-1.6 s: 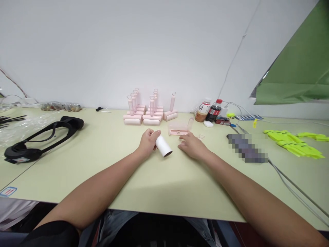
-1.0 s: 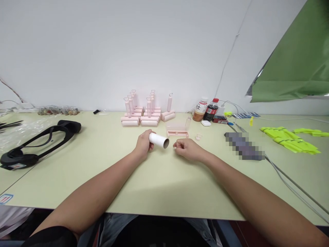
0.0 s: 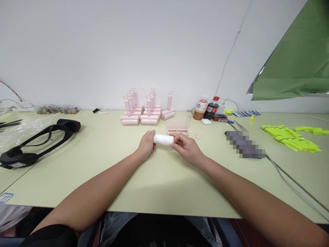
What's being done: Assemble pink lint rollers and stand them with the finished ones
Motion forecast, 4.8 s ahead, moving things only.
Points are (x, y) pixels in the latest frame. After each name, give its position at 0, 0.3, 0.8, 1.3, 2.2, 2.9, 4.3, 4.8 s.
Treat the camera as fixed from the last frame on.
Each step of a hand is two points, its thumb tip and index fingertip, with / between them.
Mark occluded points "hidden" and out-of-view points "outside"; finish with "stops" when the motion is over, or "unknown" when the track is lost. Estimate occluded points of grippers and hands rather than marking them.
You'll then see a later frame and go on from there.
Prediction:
white adhesive roll: (163, 140) (159, 135) (157, 133) (156, 133) (163, 148) (163, 153) (157, 143) (158, 143)
small pink round end cap: (173, 141) (169, 133) (167, 132) (165, 133) (168, 156) (164, 164) (160, 150) (160, 150)
pink roller frame: (177, 132) (177, 132) (177, 132) (175, 136) (179, 158) (172, 164) (173, 166) (174, 167)
left hand: (163, 130)/(165, 136) (159, 127)/(162, 134) (156, 126)/(159, 133) (157, 125)/(159, 131) (171, 131)/(166, 138) (175, 134)/(169, 142) (164, 127)/(163, 134) (164, 128)/(163, 135)
right hand: (181, 144)/(184, 144) (184, 140)/(188, 140) (190, 137)/(189, 133) (192, 137)/(190, 135) (185, 145)/(185, 140) (181, 142)/(179, 143) (184, 153)/(179, 147) (180, 160)/(170, 156)

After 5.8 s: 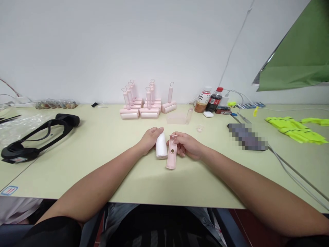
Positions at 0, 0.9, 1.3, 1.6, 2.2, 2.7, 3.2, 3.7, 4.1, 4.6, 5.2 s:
white adhesive roll: (161, 146) (161, 147) (166, 135) (165, 140) (164, 139) (164, 137) (165, 135) stops
pink roller frame: (172, 152) (170, 150) (174, 138) (171, 144) (172, 142) (171, 140) (172, 138) stops
left hand: (174, 127)/(170, 134) (178, 130)/(175, 133) (181, 140)/(182, 130) (182, 142)/(182, 142) (182, 143)/(177, 141) (180, 141)/(176, 135) (181, 139)/(175, 133) stops
right hand: (181, 142)/(181, 140) (180, 134)/(180, 138) (184, 129)/(181, 134) (181, 139)/(184, 141) (178, 143)/(185, 140) (179, 140)/(181, 137) (180, 138)/(180, 135) stops

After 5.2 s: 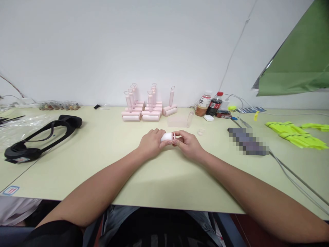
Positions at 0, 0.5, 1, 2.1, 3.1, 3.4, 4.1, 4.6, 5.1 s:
white adhesive roll: (166, 137) (166, 136) (157, 129) (158, 131) (158, 131) (160, 132) (161, 132) (159, 131) (155, 130)
pink roller frame: (173, 139) (173, 138) (162, 134) (164, 136) (163, 136) (165, 138) (167, 136) (165, 135) (161, 133)
translucent pink roller handle: (190, 119) (190, 119) (190, 119) (190, 120) (174, 141) (174, 143) (182, 139) (181, 137) (176, 134)
pink heart-shaped hanging loop: (201, 132) (201, 132) (201, 132) (201, 132) (201, 132) (201, 132) (216, 123) (207, 127) (203, 129)
left hand: (181, 140)/(175, 137) (181, 140)/(175, 137) (173, 129)/(168, 131) (174, 131)/(170, 131) (173, 131)/(172, 131) (176, 133)/(173, 132) (178, 131)/(172, 133) (176, 129)/(171, 132) (171, 127)/(167, 130)
right hand: (182, 140)/(181, 136) (181, 140)/(180, 136) (204, 131)/(205, 126) (195, 124)/(203, 114) (187, 141)/(181, 139) (187, 141)/(182, 142) (218, 124)/(222, 119) (213, 129)/(216, 125) (212, 131)/(210, 128)

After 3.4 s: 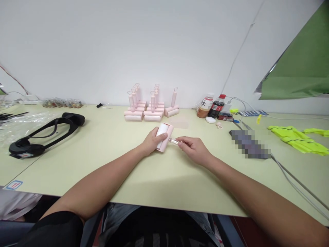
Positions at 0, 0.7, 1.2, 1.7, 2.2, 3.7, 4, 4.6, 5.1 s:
white adhesive roll: (161, 132) (163, 132) (161, 131) (157, 129) (156, 129) (160, 132) (163, 122) (162, 118) (175, 131)
pink roller frame: (167, 138) (169, 136) (167, 135) (163, 133) (162, 133) (166, 135) (170, 127) (162, 123) (171, 136)
translucent pink roller handle: (177, 143) (184, 139) (182, 137) (178, 134) (177, 134) (183, 136) (182, 132) (159, 130) (163, 139)
pink heart-shaped hanging loop: (219, 126) (217, 125) (209, 128) (204, 131) (190, 136) (197, 139) hidden hidden hidden
clear roller cover: (179, 124) (179, 124) (179, 124) (179, 124) (179, 124) (179, 124) (179, 124) (179, 124) (190, 129)
left hand: (178, 133)/(175, 132) (179, 132)/(174, 133) (177, 130)/(172, 132) (173, 127)/(169, 130) (171, 128)/(167, 130) (176, 130)/(173, 133) (174, 132)/(182, 132) (174, 128)/(170, 131) (177, 141)/(175, 139)
right hand: (188, 142)/(183, 142) (219, 127)/(223, 121) (214, 131)/(217, 127) (214, 133)/(211, 130) (196, 137)/(196, 133) (202, 134)/(198, 130) (194, 132)/(195, 133) (192, 128)/(189, 121) (197, 126)/(194, 128)

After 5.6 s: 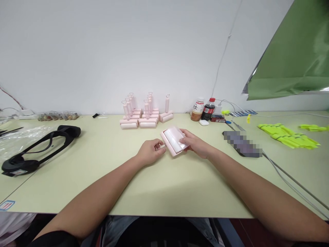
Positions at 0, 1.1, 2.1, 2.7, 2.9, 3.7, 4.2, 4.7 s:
pink roller frame: (169, 145) (177, 134) (172, 118) (170, 116) stops
translucent pink roller handle: (161, 147) (170, 132) (172, 105) (172, 102) (170, 105) stops
pink heart-shaped hanging loop: hidden (165, 131) (173, 96) (172, 94) (170, 96) stops
left hand: (174, 148)/(173, 146) (183, 136)/(182, 133) (183, 113)/(179, 113) (178, 114)/(177, 112) (180, 113)/(177, 107) (174, 149)/(175, 145) (176, 148)/(177, 146) (160, 134)/(158, 129)
right hand: (189, 140)/(184, 132) (192, 130)/(189, 131) (182, 138)/(182, 135) (181, 139)/(181, 138) (181, 139)/(180, 137) (183, 139)/(181, 137) (215, 128)/(224, 122) (186, 142)/(186, 131)

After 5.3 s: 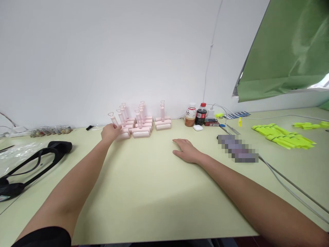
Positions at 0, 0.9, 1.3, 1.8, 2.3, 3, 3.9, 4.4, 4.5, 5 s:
pink lint roller with heart loop: (121, 136) (158, 143) (150, 141) (159, 145) (165, 147) (165, 164) (160, 163) (155, 166) (156, 166) (160, 162)
clear roller cover: hidden (164, 144) (173, 143) (173, 142) (176, 143) stops
left hand: (131, 126)/(127, 130) (162, 144)/(163, 146) (154, 140)/(152, 146) (162, 144)/(162, 149) (171, 159)/(171, 156) (173, 170)/(174, 165) (171, 166)/(165, 167) (162, 173)/(163, 167) (160, 177)/(165, 170) (164, 169)/(170, 159)
right hand: (183, 150)/(182, 140) (175, 151)/(176, 141) (187, 146)/(185, 135) (181, 145)/(181, 136) (174, 157)/(176, 148) (174, 173)/(172, 163) (168, 182)/(166, 165) (171, 170)/(167, 164) (172, 170)/(167, 162) (168, 179)/(165, 153)

